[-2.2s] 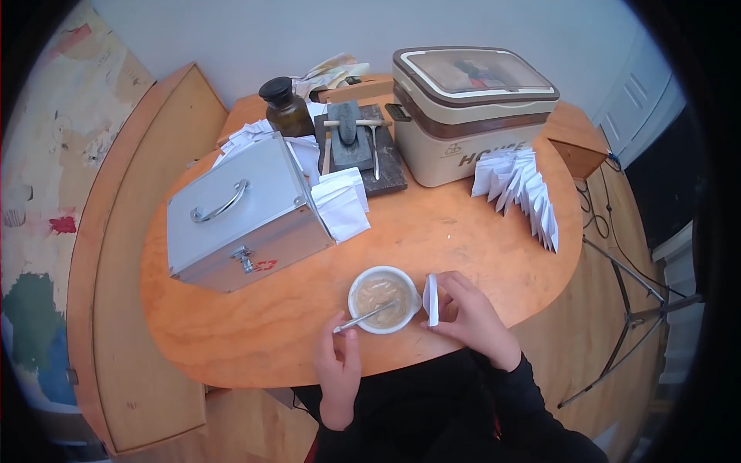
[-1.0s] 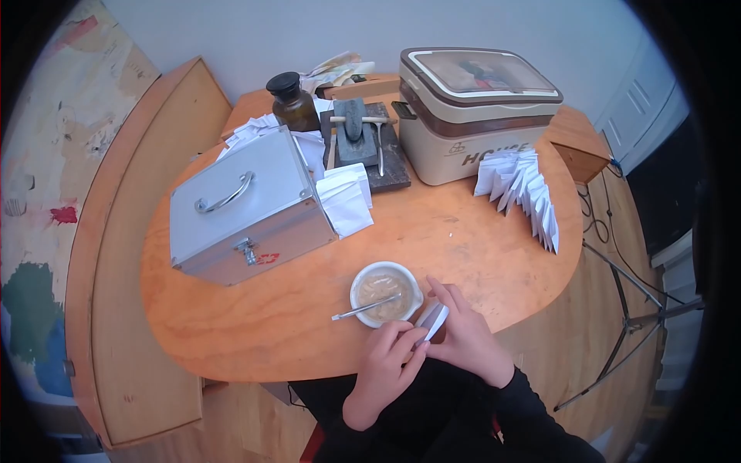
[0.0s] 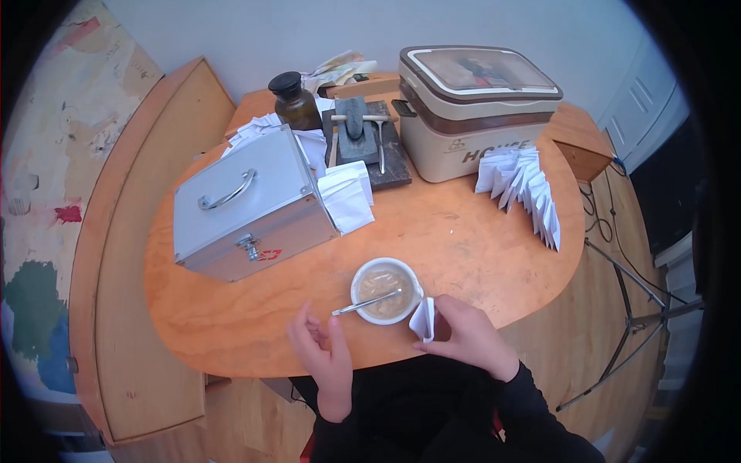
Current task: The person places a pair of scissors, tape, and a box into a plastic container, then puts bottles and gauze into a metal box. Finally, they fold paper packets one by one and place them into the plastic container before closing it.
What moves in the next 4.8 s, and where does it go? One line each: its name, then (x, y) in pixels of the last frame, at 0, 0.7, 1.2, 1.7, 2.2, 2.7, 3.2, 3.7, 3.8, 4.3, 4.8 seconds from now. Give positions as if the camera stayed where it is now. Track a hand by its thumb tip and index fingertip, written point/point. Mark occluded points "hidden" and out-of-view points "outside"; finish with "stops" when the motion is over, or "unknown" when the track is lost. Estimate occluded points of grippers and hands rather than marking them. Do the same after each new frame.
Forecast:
metal spoon: (367, 302) (367, 295) (366, 297) (366, 306) (360, 308) (363, 303) (350, 303) (354, 290) (357, 288) (391, 296) (399, 294)
white paper packet: (424, 319) (428, 297) (429, 298) (428, 297) (423, 296) (428, 299) (426, 289) (417, 282) (416, 283) (417, 284) (423, 284)
left hand: (332, 318)/(315, 305) (339, 309)/(345, 301) (341, 312)/(343, 304) (339, 311)/(341, 303) (348, 310)/(347, 300) (334, 307)/(335, 298) (329, 307)/(330, 298) (326, 296)/(326, 290) (329, 296)/(330, 287) (375, 300)/(376, 290) (377, 303)/(382, 293)
right hand: (419, 345)/(431, 312) (422, 323)/(434, 291) (423, 323)/(435, 289) (423, 324)/(434, 289) (418, 323)/(431, 290) (422, 327)/(436, 296) (423, 317)/(432, 282) (417, 310)/(423, 274) (416, 311)/(420, 276) (417, 313)/(424, 280) (422, 312)/(427, 277)

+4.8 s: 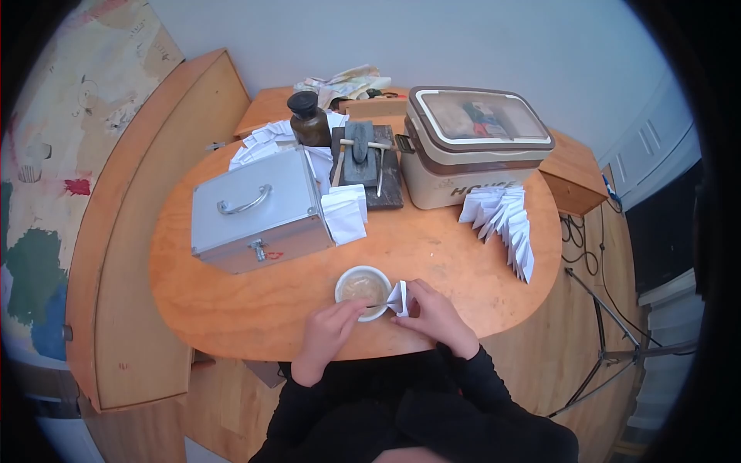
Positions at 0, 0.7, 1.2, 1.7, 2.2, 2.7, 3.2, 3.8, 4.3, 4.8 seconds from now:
metal spoon: (375, 306) (340, 302) (349, 298) (351, 284) stops
white mortar bowl with powder: (364, 291) (364, 291) (364, 291) (364, 291) (365, 290) (370, 273) stops
white paper packet: (398, 297) (433, 288) (447, 293) (502, 236) (500, 231) hidden hidden hidden hidden hidden
white paper packet: hidden hidden hidden hidden hidden hidden (345, 200) (347, 197) (348, 197) (414, 215)
left hand: (359, 309)/(364, 301) (321, 301)/(324, 292) (337, 304)/(334, 286) (345, 303)/(327, 279) (366, 324)/(361, 316) (367, 306)/(362, 303) (338, 327)/(337, 326) (352, 347)/(351, 344) (361, 347)/(361, 343) (334, 317)/(331, 312)
right hand: (395, 321)/(404, 292) (425, 309)/(436, 282) (436, 312)/(451, 287) (487, 248)/(505, 244) (482, 267)/(496, 252) (421, 283)/(425, 258) (342, 233)/(356, 200) (350, 231)/(360, 187) (349, 238)/(368, 192) (402, 233)/(423, 199)

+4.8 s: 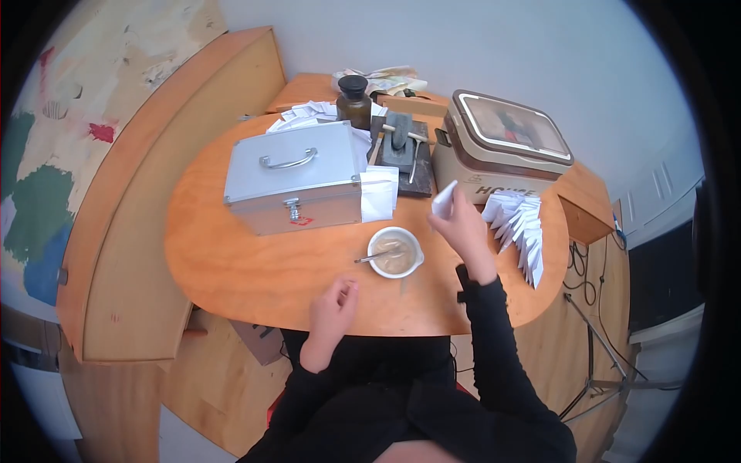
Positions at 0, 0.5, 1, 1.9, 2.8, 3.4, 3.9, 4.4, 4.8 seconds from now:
white paper packet: (445, 201) (436, 266) (430, 275) (428, 277) (429, 284) (422, 288) (419, 294) (428, 286) (439, 281)
left hand: (355, 287)/(352, 283) (361, 262)/(345, 249) (430, 294)/(427, 279) (419, 296)/(422, 284) (422, 298)/(417, 291) (412, 301)/(407, 300) (410, 302)/(401, 302) (373, 265)/(367, 266) (364, 255)/(358, 247)
right hand: (431, 217)/(454, 189) (429, 289)/(439, 253) (420, 295)/(429, 262) (414, 298)/(429, 257) (412, 303)/(428, 258) (411, 308)/(421, 264) (412, 314)/(418, 274) (424, 306)/(430, 276) (434, 302)/(441, 271)

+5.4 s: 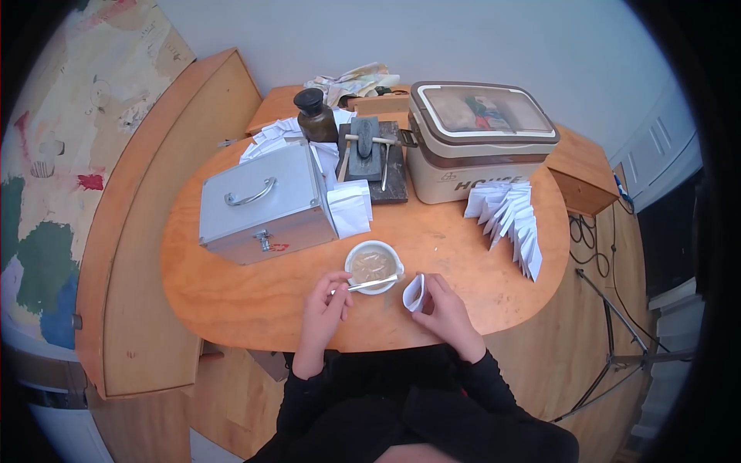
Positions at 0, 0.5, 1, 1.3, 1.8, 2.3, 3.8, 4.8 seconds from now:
metal spoon: (364, 286) (389, 302) (365, 276) (359, 277) (352, 279) (355, 298) stops
white paper packet: (413, 293) (416, 294) (487, 244) (499, 256) (512, 237) (506, 236) hidden hidden
white paper packet: hidden hidden hidden hidden hidden hidden (352, 194) (382, 205)
left hand: (345, 286)/(350, 276) (377, 308)/(383, 295) (339, 288)/(344, 278) (335, 289)/(340, 283) (335, 289)/(332, 274) (328, 293)/(323, 277) (295, 330)/(295, 317) (309, 343)/(310, 334)
right hand: (415, 313)/(420, 279) (418, 311)/(423, 278) (473, 259)/(487, 243) (487, 274)/(497, 258) (503, 252)/(511, 249) (430, 269)/(435, 263) (358, 212)/(364, 192) (403, 203)/(409, 199)

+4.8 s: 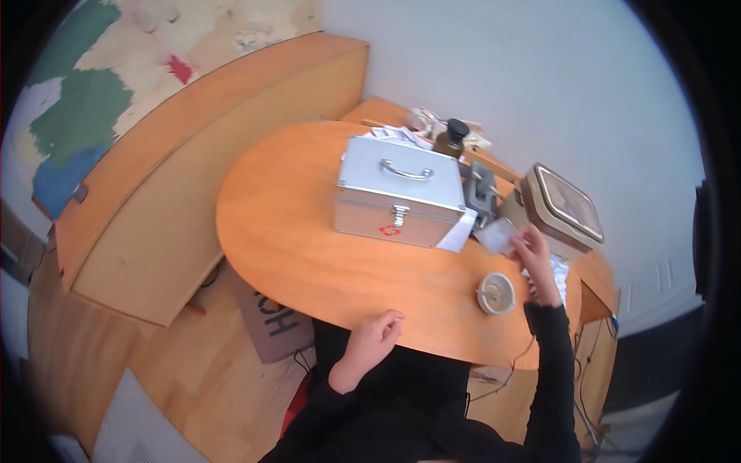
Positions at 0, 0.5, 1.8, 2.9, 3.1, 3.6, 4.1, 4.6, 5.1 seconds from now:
metal spoon: (489, 295) (489, 295) (491, 292) (490, 299) (494, 291) (515, 309) (489, 292) (485, 296) (485, 296)
white paper packet: (496, 235) (539, 295) (513, 310) (521, 314) (521, 314) (521, 312) (548, 306) (551, 298) hidden
left hand: (398, 326)/(401, 319) (454, 300)/(455, 293) (483, 294)/(471, 278) (483, 291)/(483, 287) (490, 288)/(489, 285) (513, 309)/(512, 305) (491, 291)/(489, 281) (463, 300)/(462, 292) (465, 326)/(465, 320)
right hand: (512, 240)/(516, 239) (550, 293)/(553, 294) (514, 317)/(526, 290) (508, 325)/(520, 309) (507, 326)/(520, 308) (509, 325)/(520, 307) (533, 316)/(543, 318) (537, 307)/(547, 308) (471, 255)/(483, 238)

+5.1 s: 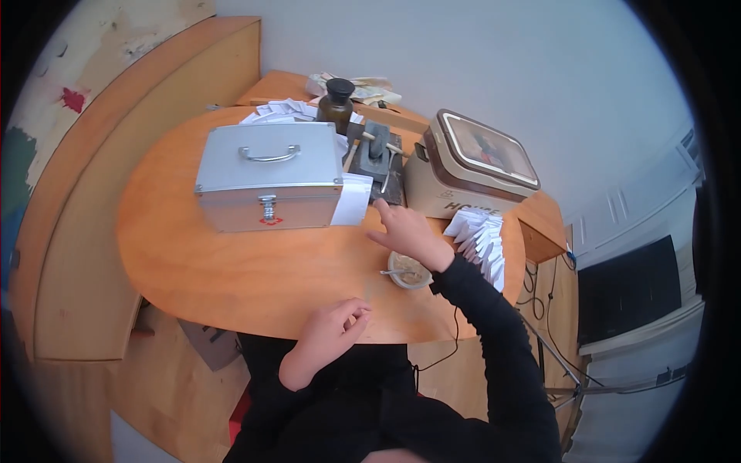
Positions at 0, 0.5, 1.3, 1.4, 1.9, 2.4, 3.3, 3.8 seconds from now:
metal spoon: (396, 272) (396, 272) (396, 272) (396, 272) (397, 272) (402, 272) (411, 272) (424, 275)
white paper packet: hidden (353, 190) (413, 212) (446, 243) (438, 283) (443, 281) (443, 284) (451, 284)
left hand: (366, 317)/(366, 309) (349, 336)/(349, 329) (365, 316)/(364, 301) (376, 299)/(371, 279) (398, 280)/(387, 260) (392, 271)/(389, 260) (396, 271)/(397, 264) (404, 280)/(406, 274)
right hand: (369, 230)/(380, 207) (347, 214)/(362, 189) (432, 220)/(437, 220) (464, 240)/(464, 240) (438, 292)/(449, 258) (432, 299)/(444, 267) (432, 301)/(443, 271) (438, 297)/(451, 272)

